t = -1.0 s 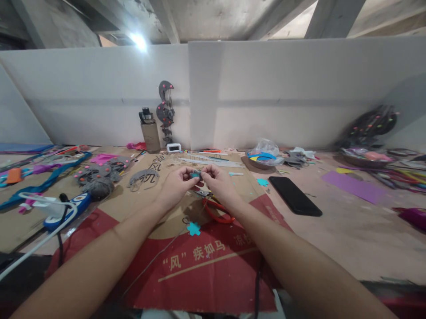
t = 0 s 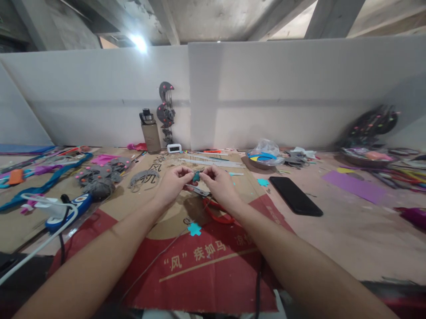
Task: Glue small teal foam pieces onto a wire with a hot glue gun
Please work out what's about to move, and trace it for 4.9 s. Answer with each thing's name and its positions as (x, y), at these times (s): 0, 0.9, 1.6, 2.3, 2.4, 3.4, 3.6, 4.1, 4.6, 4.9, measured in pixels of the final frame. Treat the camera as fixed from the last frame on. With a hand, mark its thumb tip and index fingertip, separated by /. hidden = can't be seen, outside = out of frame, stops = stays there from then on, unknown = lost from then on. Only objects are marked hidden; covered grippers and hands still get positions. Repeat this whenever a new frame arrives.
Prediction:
teal foam flower on gray cord: (196, 177) (198, 178) (186, 169) (161, 157) (162, 157) (178, 163) (178, 164) (178, 163) (177, 160) (177, 160)
blue hot glue gun: hidden hidden (218, 172) (218, 172) (218, 172) (220, 155) (218, 154) (204, 162) (202, 163) (201, 166)
left hand: (197, 172)/(193, 175) (198, 174)/(198, 175) (186, 166)/(184, 167) (160, 156)/(159, 155) (161, 156)/(160, 156) (176, 162)/(176, 164) stops
right hand: (201, 173)/(203, 176) (201, 174)/(202, 177) (199, 176)/(196, 183) (192, 183)/(191, 189) (183, 199)/(184, 206) (222, 166)/(223, 162) (216, 167)/(217, 163) (204, 172)/(204, 166) (202, 172)/(200, 163) (201, 175)/(201, 167)

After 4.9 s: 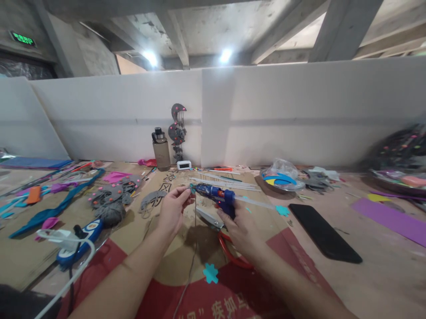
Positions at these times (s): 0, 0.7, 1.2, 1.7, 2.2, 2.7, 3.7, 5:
teal foam flower on gray cord: (192, 188) (193, 188) (192, 188) (193, 189) (193, 188) (193, 189) (194, 191) (206, 198)
blue hot glue gun: (218, 195) (219, 196) (218, 197) (219, 196) (218, 196) (219, 196) (229, 188) (239, 198)
left hand: (192, 190)/(190, 189) (192, 190)/(191, 190) (192, 190)/(191, 190) (192, 190)/(191, 190) (192, 190)/(191, 190) (191, 190)/(191, 191) (192, 191)/(191, 192) (205, 198)/(203, 199)
right hand: (219, 207)/(218, 196) (220, 208)/(218, 197) (219, 208)/(217, 197) (220, 208)/(218, 196) (220, 208)/(218, 198) (220, 207)/(219, 196) (228, 200)/(230, 201) (210, 196)/(210, 199)

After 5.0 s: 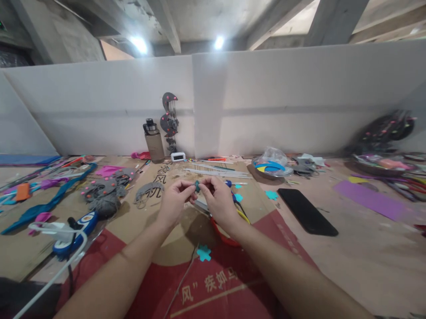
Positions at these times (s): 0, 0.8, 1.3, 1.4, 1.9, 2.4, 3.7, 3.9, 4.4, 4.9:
left hand: (196, 186)/(195, 187) (194, 188)/(192, 188) (195, 188)/(192, 189) (196, 188)/(193, 189) (199, 190)/(197, 188) (198, 189)/(196, 191) (199, 186)/(199, 184) (191, 174)/(189, 176) (193, 177)/(192, 180) (201, 186)/(203, 185)
right hand: (201, 184)/(201, 187) (200, 187)/(204, 192) (200, 188)/(200, 185) (201, 187)/(200, 188) (202, 187)/(202, 191) (199, 189)/(202, 193) (206, 184)/(208, 190) (209, 182)/(210, 188) (210, 181)/(210, 188) (207, 184)/(207, 189)

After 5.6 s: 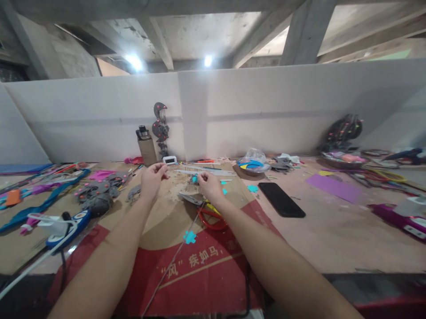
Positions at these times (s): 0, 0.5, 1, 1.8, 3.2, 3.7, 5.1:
teal foam flower on gray cord: (194, 179) (190, 182) (189, 183) (188, 182) (188, 181) (186, 181) (180, 178)
left hand: (168, 166)/(167, 167) (186, 182)/(185, 179) (191, 181)/(190, 181) (189, 179)/(187, 181) (188, 179)/(189, 180) (188, 179)/(184, 183) (181, 177)/(177, 179)
right hand: (199, 177)/(198, 182) (193, 178)/(194, 183) (192, 179)/(193, 184) (190, 179)/(191, 185) (192, 177)/(193, 182) (195, 174)/(191, 175) (212, 186)/(211, 185)

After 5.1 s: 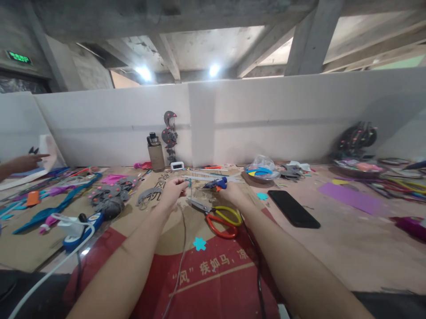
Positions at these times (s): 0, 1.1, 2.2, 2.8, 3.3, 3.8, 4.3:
teal foam flower on gray cord: (190, 183) (184, 180) (184, 181) (184, 181) (190, 180) (196, 184) (201, 184)
blue hot glue gun: (218, 183) (202, 175) (203, 176) (200, 182) (209, 185) (221, 188) hidden
left hand: (191, 182)/(187, 184) (185, 179)/(181, 181) (185, 179)/(181, 181) (185, 180)/(182, 182) (191, 180)/(187, 181) (198, 183)/(195, 183) (203, 187)/(200, 183)
right hand: (221, 191)/(220, 190) (203, 185)/(200, 173) (203, 186)/(202, 173) (205, 187)/(196, 179) (210, 192)/(213, 192) (194, 189)/(199, 184) (204, 182)/(203, 183)

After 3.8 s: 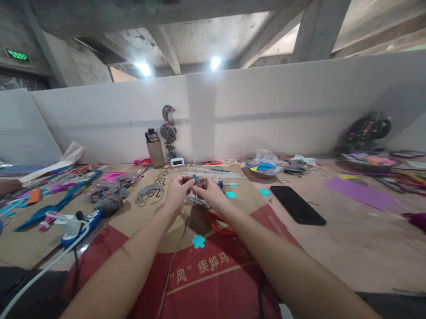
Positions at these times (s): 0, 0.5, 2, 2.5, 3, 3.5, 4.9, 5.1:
left hand: (196, 180)/(194, 179) (201, 183)/(199, 180) (198, 186)/(195, 185) (195, 181)/(189, 182) (196, 181)/(188, 181) (197, 181)/(190, 182) (204, 184)/(203, 184) (204, 183)/(203, 186)
right hand: (192, 185)/(198, 180) (202, 178)/(202, 179) (200, 186)/(200, 187) (201, 182)/(200, 188) (196, 185)/(200, 186) (204, 177)/(201, 184) (204, 174)/(204, 189) (204, 175)/(204, 189)

